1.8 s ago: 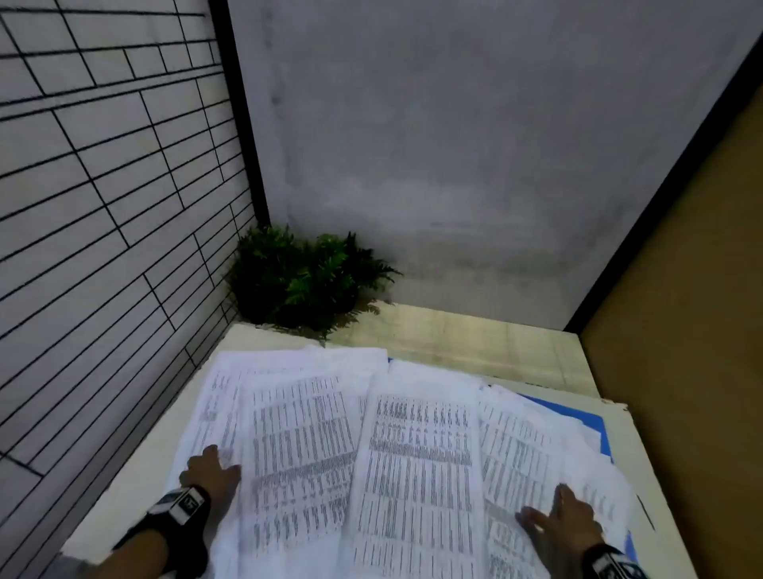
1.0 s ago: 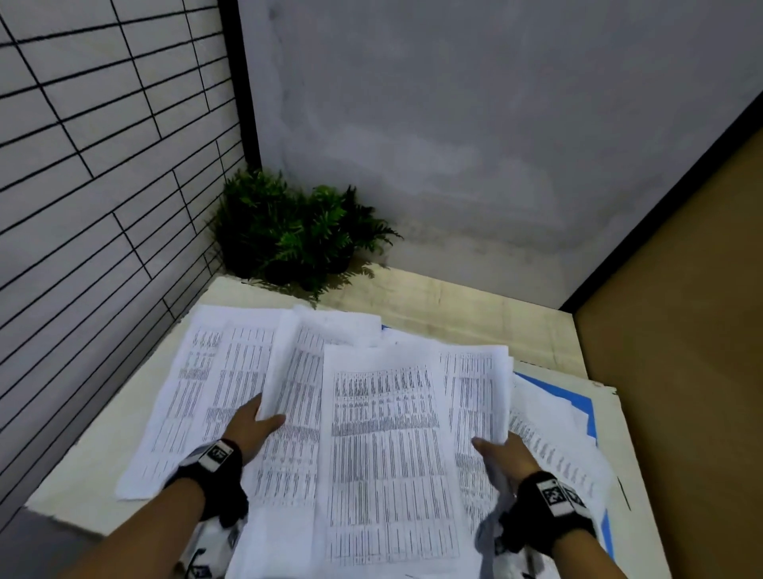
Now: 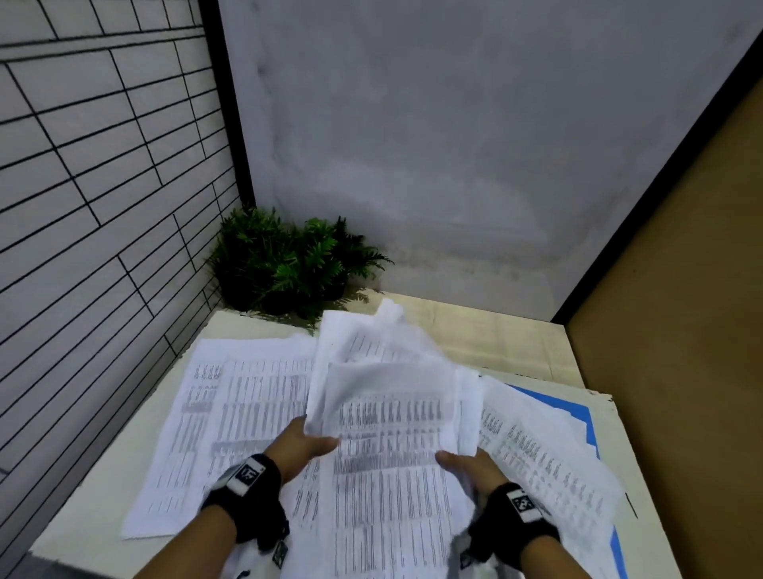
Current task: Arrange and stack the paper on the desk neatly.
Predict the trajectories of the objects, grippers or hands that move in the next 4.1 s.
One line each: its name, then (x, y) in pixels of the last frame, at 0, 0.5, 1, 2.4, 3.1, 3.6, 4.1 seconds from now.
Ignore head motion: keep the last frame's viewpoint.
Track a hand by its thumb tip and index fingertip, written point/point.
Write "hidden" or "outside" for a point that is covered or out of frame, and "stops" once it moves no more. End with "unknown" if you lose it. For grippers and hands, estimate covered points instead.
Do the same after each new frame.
stack of printed papers: (391, 448) (386, 381) (368, 324) (397, 378) (397, 406) (391, 380) (388, 391)
left hand: (346, 437)/(341, 426) (316, 372)/(310, 353) (303, 369)/(302, 321) (360, 391)/(348, 363) (350, 409)/(340, 373) (339, 393)/(338, 358) (354, 411)/(344, 371)
right hand: (432, 459)/(435, 447) (452, 377)/(441, 364) (436, 358)/(433, 325) (446, 394)/(444, 368) (448, 402)/(443, 379) (445, 405)/(445, 372) (419, 407)/(421, 381)

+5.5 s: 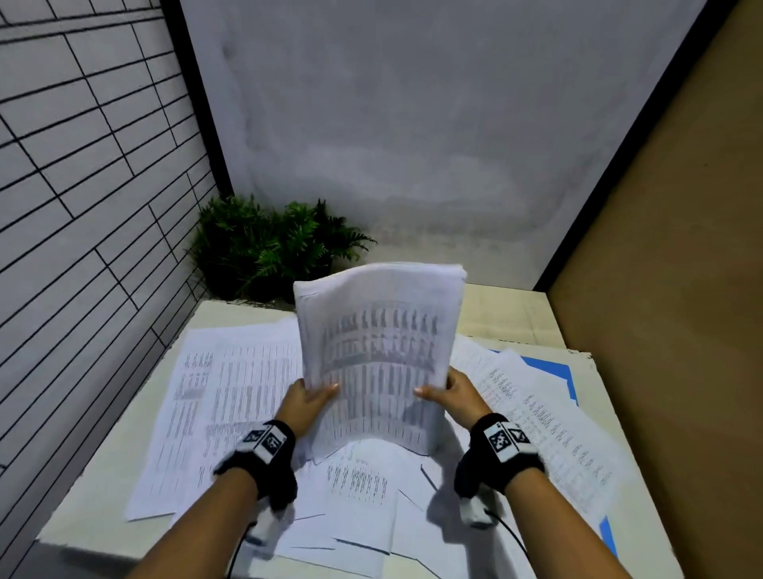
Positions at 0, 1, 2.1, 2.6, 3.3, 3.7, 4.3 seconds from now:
stack of printed papers: (378, 358) (298, 376) (397, 346) (406, 309) (401, 361) (399, 354) (339, 366)
few printed sheets: (548, 430) (459, 423) (468, 330) hidden hidden hidden hidden
small bunch of printed sheets: hidden (551, 420) (551, 420) (551, 420) (551, 420) (551, 420) (514, 456)
left hand: (339, 385)/(335, 390) (258, 389)/(246, 407) (327, 357)/(331, 366) (280, 323)/(326, 313) (364, 357)/(349, 320) (371, 372)/(357, 351) (304, 367)/(294, 383)
right hand: (402, 389)/(415, 370) (482, 437)/(495, 434) (481, 363)/(483, 348) (463, 336)/(473, 342) (441, 347)/(452, 335) (434, 370)/(438, 356) (544, 470)/(595, 474)

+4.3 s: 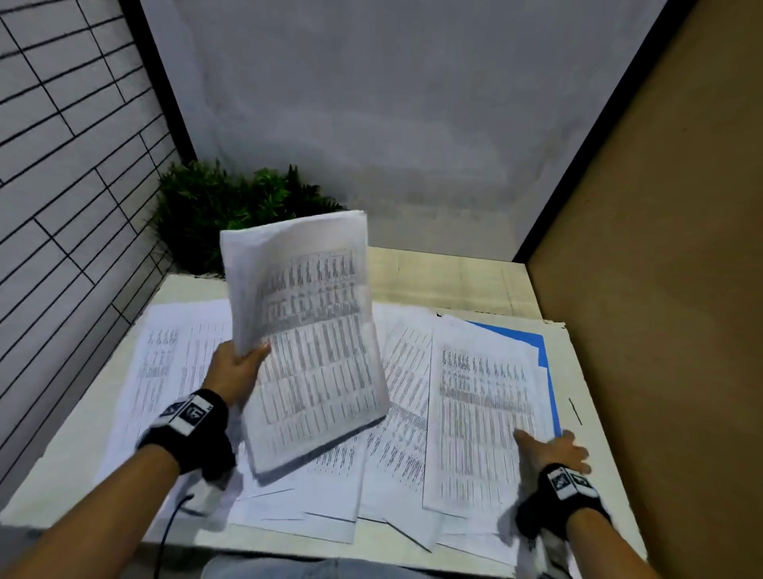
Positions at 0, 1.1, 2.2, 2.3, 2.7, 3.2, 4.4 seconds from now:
stack of printed papers: (308, 340) (298, 360) (383, 348) (385, 348) (379, 339) (412, 324) (424, 337)
small bunch of printed sheets: (483, 424) (522, 334) hidden hidden hidden hidden hidden
fanned printed sheets: hidden hidden hidden hidden (284, 384) (284, 384) (296, 374)
loose bunch of printed sheets: (173, 370) (173, 370) (173, 370) (173, 370) (173, 370) (175, 389) (96, 366)
left hand: (270, 342)/(260, 358) (258, 363)/(250, 378) (341, 334)/(339, 300) (348, 335)/(340, 303) (351, 345)/(342, 329) (168, 409)/(116, 400) (303, 416)/(283, 407)
right hand: (513, 436)/(561, 438) (573, 350)/(577, 348) (430, 326)/(437, 297) (426, 326)/(432, 302) (396, 363)/(405, 335) (438, 350)/(452, 359) (448, 363)/(457, 368)

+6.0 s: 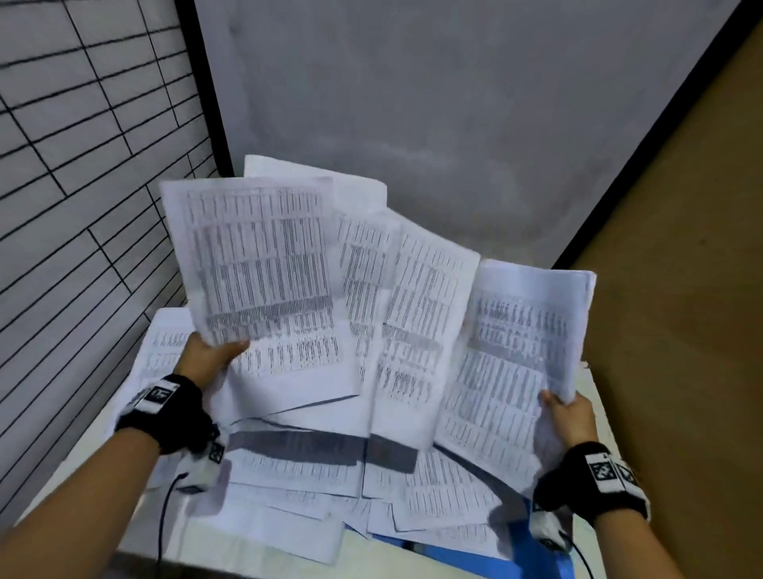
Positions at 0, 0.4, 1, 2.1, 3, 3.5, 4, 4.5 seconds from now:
stack of printed papers: (515, 370) (406, 330) (420, 321) (418, 378) (409, 373) (405, 387) (422, 343) (416, 346)
fanned printed sheets: (310, 298) (375, 299) hidden hidden hidden hidden hidden hidden
left hand: (249, 340)/(243, 325) (328, 349)/(330, 330) (353, 350)/(349, 329) (391, 375)/(379, 341) (374, 372)/(370, 335) (366, 369)/(364, 333) (385, 331)/(373, 290) (311, 370)/(313, 345)

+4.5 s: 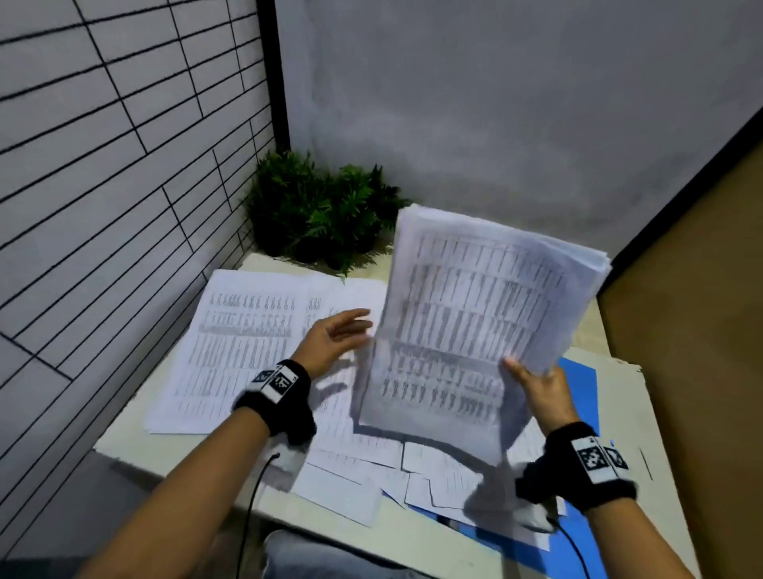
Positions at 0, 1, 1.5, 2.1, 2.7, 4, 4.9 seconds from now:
stack of printed papers: (471, 328) (527, 338) (489, 366) (488, 362) (471, 384) (474, 312) (465, 339)
loose bunch of printed sheets: (238, 346) (324, 350) (314, 304) (325, 344) (294, 278) (447, 276) hidden
left hand: (365, 341)/(367, 317) (298, 372)/(279, 372) (258, 316)/(258, 320) (274, 364)/(269, 362) (228, 279)/(229, 290) (407, 339)/(405, 316) (431, 341)/(418, 301)
right hand: (501, 354)/(510, 357) (543, 358)/(556, 360) (528, 373)/(533, 377) (529, 362)/(534, 365) (513, 373)/(519, 380) (628, 320)/(556, 315) (517, 356)/(519, 321)

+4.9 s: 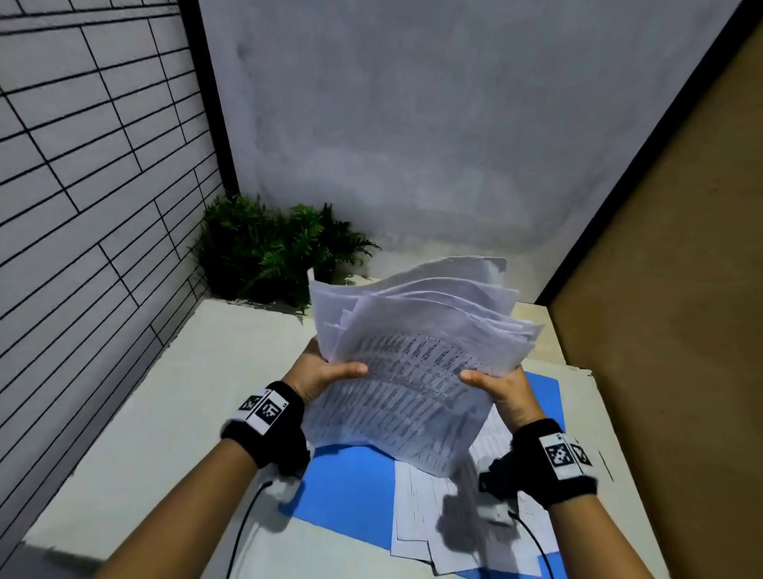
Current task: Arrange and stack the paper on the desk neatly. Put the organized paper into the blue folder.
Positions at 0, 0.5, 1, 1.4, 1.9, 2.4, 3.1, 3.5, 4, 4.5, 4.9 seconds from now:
stack of printed papers: (411, 370) (405, 369) (400, 362) (409, 366) (396, 374) (388, 370) (379, 359) (378, 391) (385, 387) (374, 393) (374, 398)
left hand: (376, 377)/(365, 336) (362, 360)/(349, 316) (367, 360)/(357, 327) (370, 349)/(362, 333) (357, 364)/(347, 330) (358, 376)/(343, 351) (341, 356)/(338, 346) (332, 379)/(326, 352) (338, 388)/(330, 352) (336, 378)/(333, 353) (329, 370)/(333, 354)
right hand: (460, 381)/(463, 345) (469, 353)/(479, 313) (481, 266)/(487, 280) (465, 354)/(474, 327) (459, 320)/(476, 293) (317, 358)/(313, 277) (423, 347)/(425, 348) (440, 339)/(476, 316) (478, 296)/(472, 280) (404, 334)/(427, 264) (427, 321)/(429, 287)

